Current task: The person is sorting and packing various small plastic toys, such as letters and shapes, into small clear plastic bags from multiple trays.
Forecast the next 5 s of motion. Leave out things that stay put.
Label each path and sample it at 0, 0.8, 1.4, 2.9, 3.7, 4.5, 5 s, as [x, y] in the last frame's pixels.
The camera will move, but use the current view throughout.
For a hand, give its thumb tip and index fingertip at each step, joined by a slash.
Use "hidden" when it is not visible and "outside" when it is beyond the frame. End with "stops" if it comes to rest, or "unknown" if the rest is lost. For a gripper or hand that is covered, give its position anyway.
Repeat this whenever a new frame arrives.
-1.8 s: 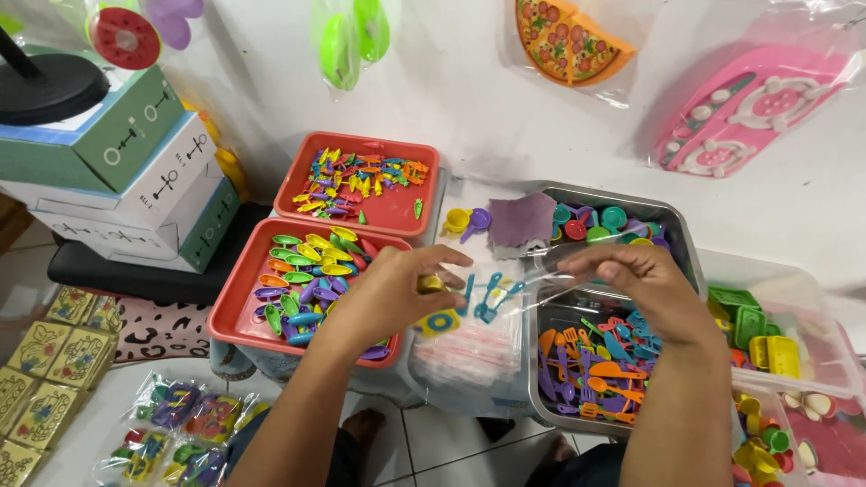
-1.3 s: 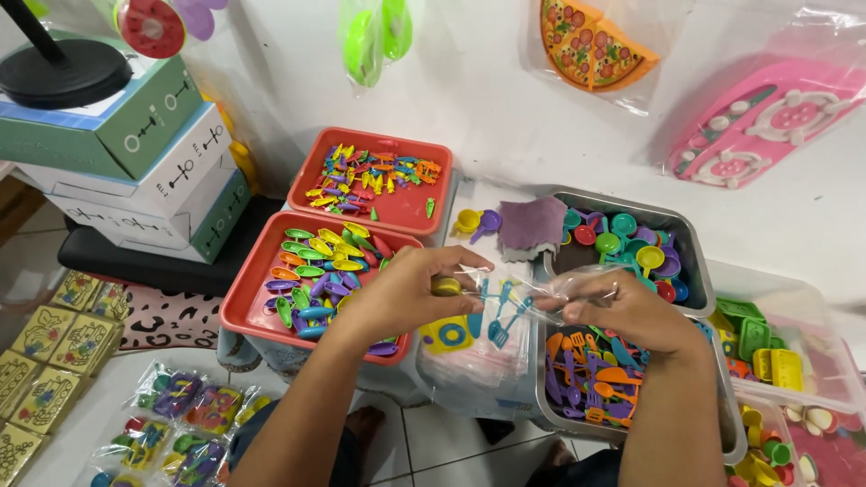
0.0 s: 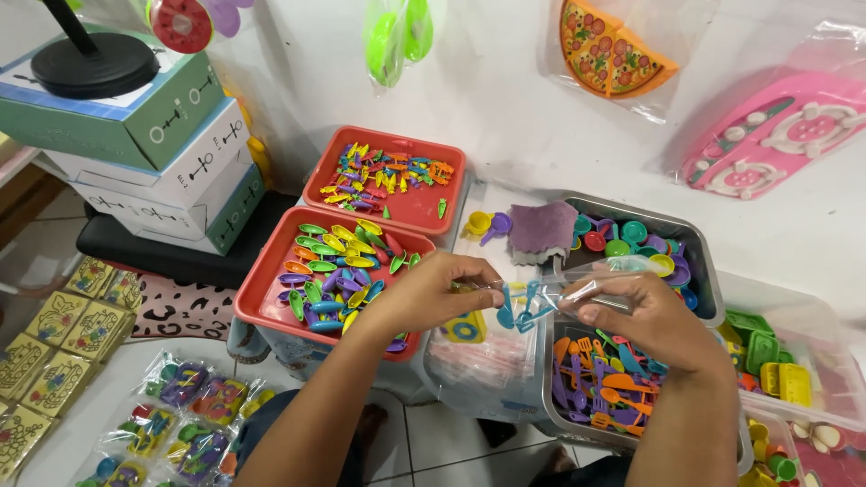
clear plastic bag with yellow toy stove and blue utensils: [521, 303] [522, 303] [537, 284] [547, 293] [531, 253] [519, 250] [525, 262]
left hand: [498, 303]/[499, 299] [497, 301]/[498, 296] [503, 309]/[513, 280] [500, 318]/[492, 313] [499, 285]/[500, 273] [514, 294]/[509, 282] [517, 305]/[513, 296]
right hand: [580, 318]/[566, 305] [561, 311]/[539, 288] [596, 301]/[568, 269] [611, 302]/[623, 260] [522, 291]/[529, 264] [521, 276]/[523, 272] [532, 271]/[529, 259]

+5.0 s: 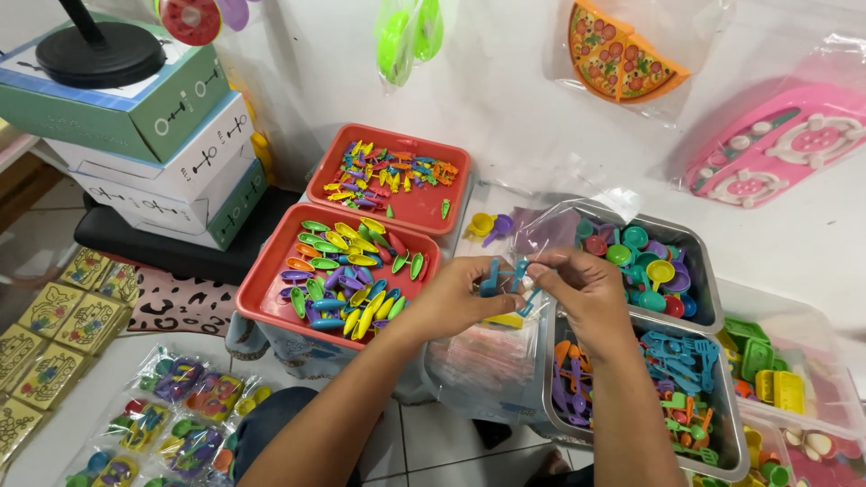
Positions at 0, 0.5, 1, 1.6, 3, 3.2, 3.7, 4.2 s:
clear plastic bag with yellow toy stove and blue utensils: [528, 264] [527, 273] [539, 275] [562, 281] [550, 256] [550, 262] [554, 271] [560, 262]
left hand: [519, 307]/[516, 297] [520, 321]/[517, 314] [518, 300]/[522, 307] [517, 341]/[530, 318] [515, 335]/[534, 297] [513, 340]/[530, 303] [509, 349]/[533, 296] [512, 339]/[535, 295]
right hand: [534, 274]/[532, 261] [528, 281]/[529, 268] [547, 278]/[551, 265] [576, 261]/[581, 246] [570, 280]/[571, 258] [565, 289]/[563, 261] [572, 276]/[570, 265] [575, 269]/[581, 255]

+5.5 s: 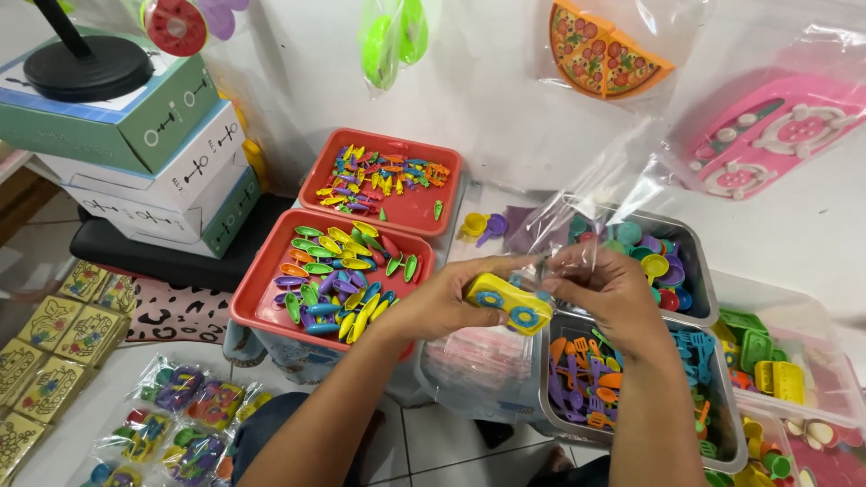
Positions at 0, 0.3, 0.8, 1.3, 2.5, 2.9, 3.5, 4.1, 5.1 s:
clear plastic bag with yellow toy stove and blue utensils: [552, 243] [552, 241] [547, 247] [544, 239] [471, 269] [462, 254] [466, 267] [465, 269] [472, 259]
small yellow toy utensils: hidden hidden hidden hidden hidden [530, 171] [510, 289] [516, 287] [502, 198]
left hand: [505, 323]/[526, 268] [503, 321]/[523, 258] [504, 320]/[525, 261] [515, 311]/[521, 247] [477, 235]/[489, 218] [471, 231]/[483, 216] [473, 237]/[484, 222] [469, 234]/[481, 219] [483, 258]/[495, 237]
right hand: [549, 287]/[556, 266] [555, 275]/[567, 257] [556, 277]/[565, 260] [535, 285]/[534, 273] [490, 222]/[489, 208] [546, 177]/[549, 172] [498, 248]/[508, 245] [513, 290]/[516, 274] [524, 199]/[529, 183]

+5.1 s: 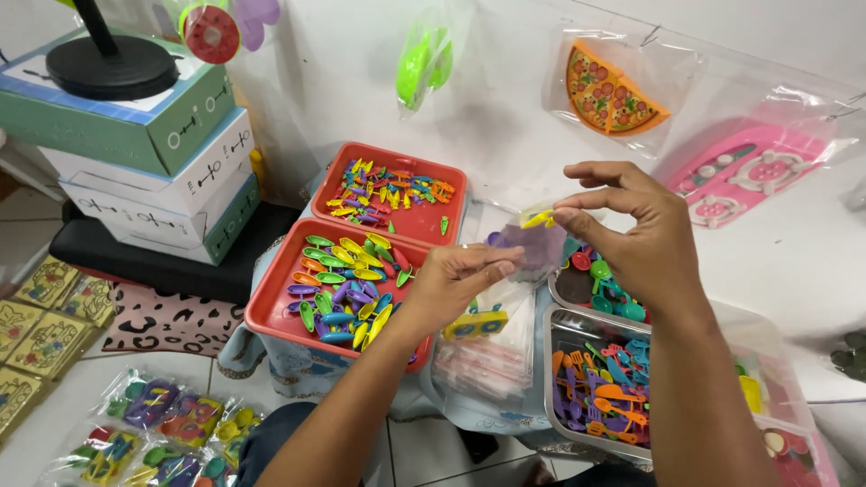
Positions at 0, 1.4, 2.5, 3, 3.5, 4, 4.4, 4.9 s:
clear plastic bag with yellow toy stove and blue utensils: [503, 271] [545, 287] [559, 296] [545, 291] [547, 285] [553, 275] stops
small yellow toy utensils: [539, 218] [530, 289] [530, 307] [530, 301] [530, 299] [526, 304] [525, 295] [528, 295]
left hand: [510, 271]/[521, 252] [536, 323]/[536, 323] [537, 332]/[546, 312] [526, 331]/[530, 309] [528, 343]/[531, 310] [529, 340]/[529, 306] [525, 314]/[527, 292] [529, 307]/[528, 290]
right hand: [559, 219]/[563, 206] [566, 288]/[573, 248] [561, 291]/[562, 270] [553, 303]/[553, 290] [557, 282]/[551, 281] [536, 297]/[542, 285] [546, 287]/[543, 277] [569, 266]/[556, 272]

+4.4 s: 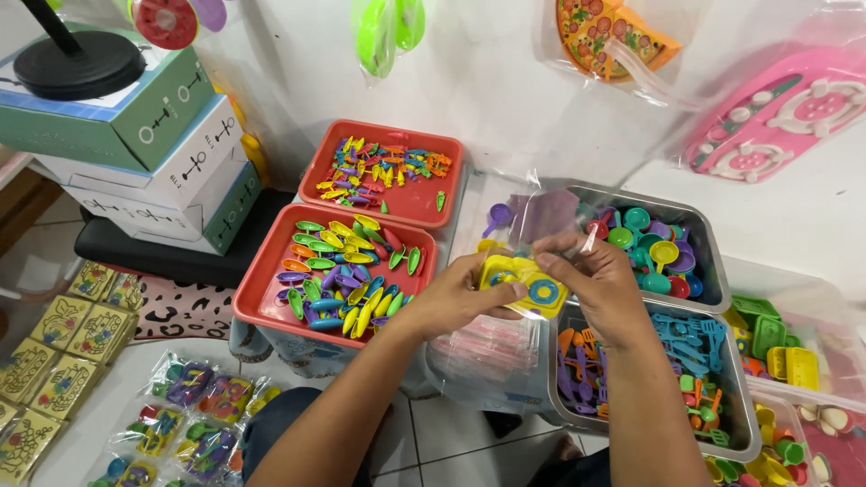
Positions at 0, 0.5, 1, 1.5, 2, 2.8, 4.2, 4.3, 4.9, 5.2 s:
clear plastic bag with yellow toy stove and blue utensils: [552, 241] [551, 244] [558, 232] [561, 209] [556, 215] [554, 221] [540, 215] [543, 215] [539, 223] [510, 227]
small yellow toy utensils: [520, 272] [521, 272] [522, 272] [521, 273] [517, 274] [517, 279] [512, 273] [512, 274] [510, 274] [488, 287]
left hand: [519, 294]/[523, 269] [521, 286]/[523, 267] [518, 285]/[523, 261] [518, 287]/[521, 269] [516, 284]/[522, 260] [516, 303]/[518, 272] [521, 292]/[521, 262] [518, 301]/[517, 264] [523, 300]/[517, 264] [477, 234]/[488, 214]
right hand: [542, 262]/[539, 251] [566, 236]/[552, 244] [557, 243]/[551, 237] [570, 238]/[556, 238] [566, 239]/[555, 241] [555, 242]/[542, 242] [542, 260]/[541, 241] [539, 258]/[538, 242] [540, 253]/[537, 241] [512, 273]/[508, 261]

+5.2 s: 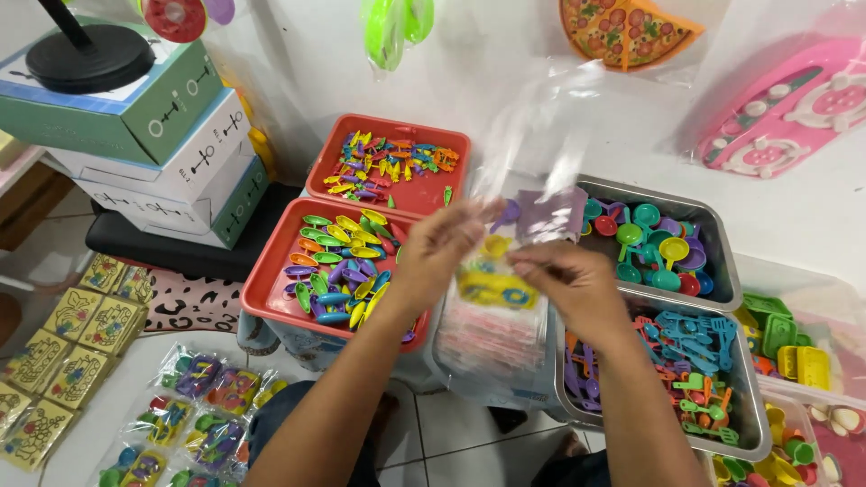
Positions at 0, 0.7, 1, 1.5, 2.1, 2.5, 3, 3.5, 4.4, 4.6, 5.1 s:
clear plastic bag with yellow toy stove and blue utensils: [517, 223] [475, 266] [466, 270] [472, 262] [495, 264] [498, 267] [505, 271] [561, 272] [558, 263] stops
small green toy utensils: hidden hidden hidden [681, 186] [562, 220] [546, 230] [533, 261] [586, 256] [564, 270] [554, 280] [544, 279]
left hand: [483, 230]/[495, 209] [487, 234]/[500, 226] [488, 233]/[501, 224] [483, 241]/[503, 228] [505, 267]/[522, 253] [501, 264]/[520, 253] [505, 253]/[521, 237] [515, 322]/[530, 295] [527, 294]/[531, 255] [528, 296]/[530, 258] [530, 287]/[531, 247]
right hand: [519, 270]/[514, 257] [500, 268]/[503, 254] [493, 268]/[492, 257] [686, 209]/[711, 183] [576, 222]/[581, 203] [562, 212]/[563, 203] [550, 258]/[545, 240] [612, 248]/[609, 234] [584, 266]/[582, 252] [574, 271]/[574, 258] [565, 268]/[569, 255]

